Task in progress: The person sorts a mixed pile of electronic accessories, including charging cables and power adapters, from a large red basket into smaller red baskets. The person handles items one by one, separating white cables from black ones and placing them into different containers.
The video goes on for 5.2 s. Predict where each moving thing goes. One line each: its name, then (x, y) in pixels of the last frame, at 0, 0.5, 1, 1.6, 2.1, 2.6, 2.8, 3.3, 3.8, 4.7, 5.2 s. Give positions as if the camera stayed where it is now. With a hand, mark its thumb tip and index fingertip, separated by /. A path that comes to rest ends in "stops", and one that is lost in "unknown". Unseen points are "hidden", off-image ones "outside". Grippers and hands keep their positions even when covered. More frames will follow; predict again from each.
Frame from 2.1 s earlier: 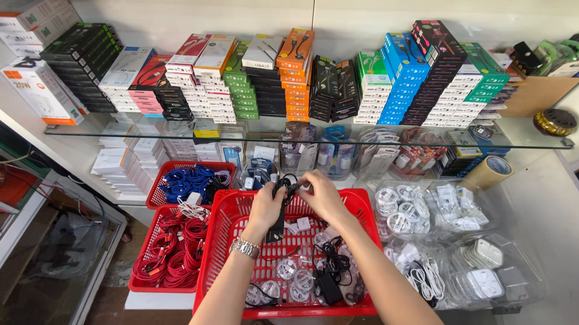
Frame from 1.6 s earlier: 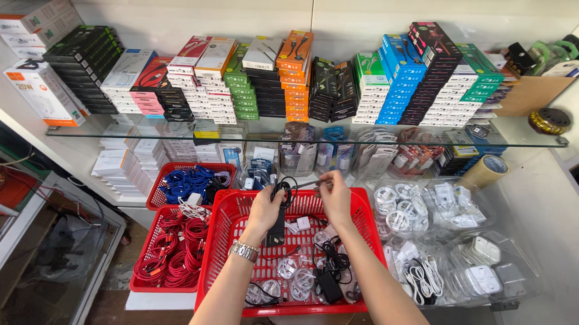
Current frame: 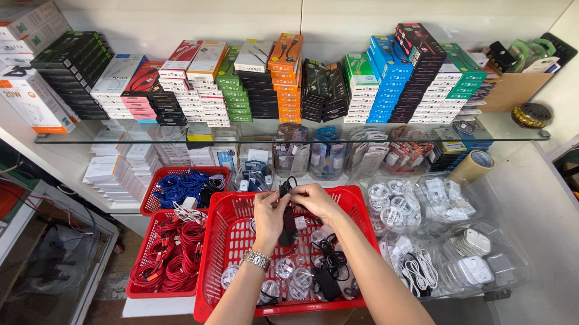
black power adapter with bundled cord: (287, 217) (287, 216) (283, 198) (290, 195) (266, 206) (285, 216) (288, 215) (277, 212) (281, 205) (272, 218) (270, 218)
left hand: (288, 197)/(283, 191) (287, 196)/(283, 197) (283, 197)/(280, 187) (289, 200)/(290, 185) (285, 202)/(289, 192) (299, 214)/(298, 200) (295, 213)/(299, 202) (281, 194)/(281, 185) (280, 193)/(279, 185) (283, 196)/(287, 191) (284, 202)/(284, 199)
right hand: (293, 198)/(288, 197) (285, 202)/(287, 197) (286, 194)/(285, 191) (299, 192)/(300, 191) (303, 195)/(300, 188) (305, 193)/(299, 189) (307, 184)/(305, 175) (296, 197)/(286, 194) (288, 199)/(286, 188) (290, 197)/(285, 197) (288, 205)/(289, 206)

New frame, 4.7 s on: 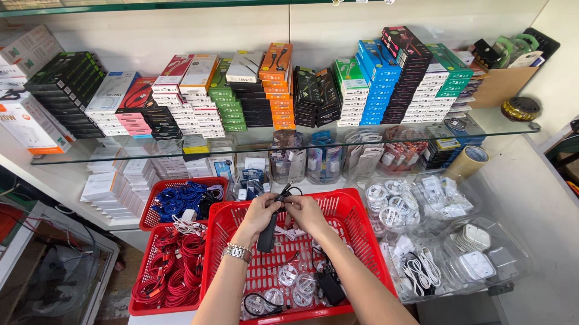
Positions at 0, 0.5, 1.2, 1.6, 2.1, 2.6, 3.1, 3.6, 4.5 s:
black power adapter with bundled cord: (270, 226) (267, 226) (285, 221) (272, 219) (280, 227) (291, 230) (297, 221) (278, 218) (263, 219)
left hand: (280, 203)/(283, 197) (281, 209)/(281, 206) (288, 203)/(288, 195) (277, 202)/(274, 193) (289, 207)/(279, 198) (300, 220)/(290, 205) (296, 216)/(296, 195) (281, 204)/(280, 195) (266, 221)/(256, 219)
right hand: (286, 204)/(281, 204) (285, 212)/(286, 213) (295, 199)/(296, 201) (297, 203)/(300, 207) (294, 208)/(295, 202) (302, 207)/(303, 201) (303, 202)/(297, 203) (297, 195)/(291, 197) (316, 270)/(329, 252)

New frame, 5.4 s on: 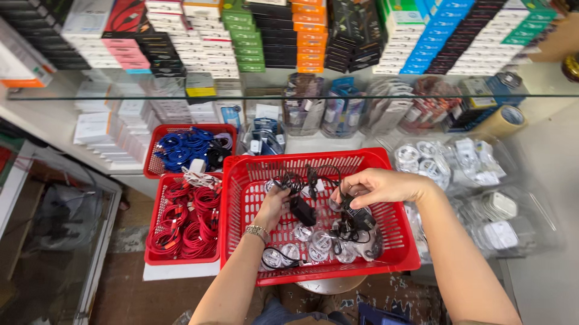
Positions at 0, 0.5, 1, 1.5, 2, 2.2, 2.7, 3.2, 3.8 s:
black power adapter with bundled cord: (298, 204) (279, 196) (289, 206) (186, 202) (200, 207) stops
black power adapter with loose cord: (359, 218) (293, 209) (290, 189) (178, 187) (187, 199) stops
short red and black cable: hidden hidden hidden hidden hidden hidden (298, 217) (288, 221) (284, 211)
left hand: (288, 190)/(290, 187) (269, 188)/(277, 185) (249, 183)/(261, 179) (141, 188)/(162, 183) (159, 195)/(152, 194) (170, 190)/(152, 188) (291, 191)/(290, 190) (285, 226)/(279, 208) (269, 179)/(274, 184)
right hand: (352, 208)/(339, 204) (281, 210)/(282, 174) (289, 197)/(281, 172) (170, 204)/(163, 171) (193, 199)/(182, 178) (201, 196)/(194, 182) (330, 193)/(333, 180) (315, 205)/(315, 203) (313, 194)/(315, 194)

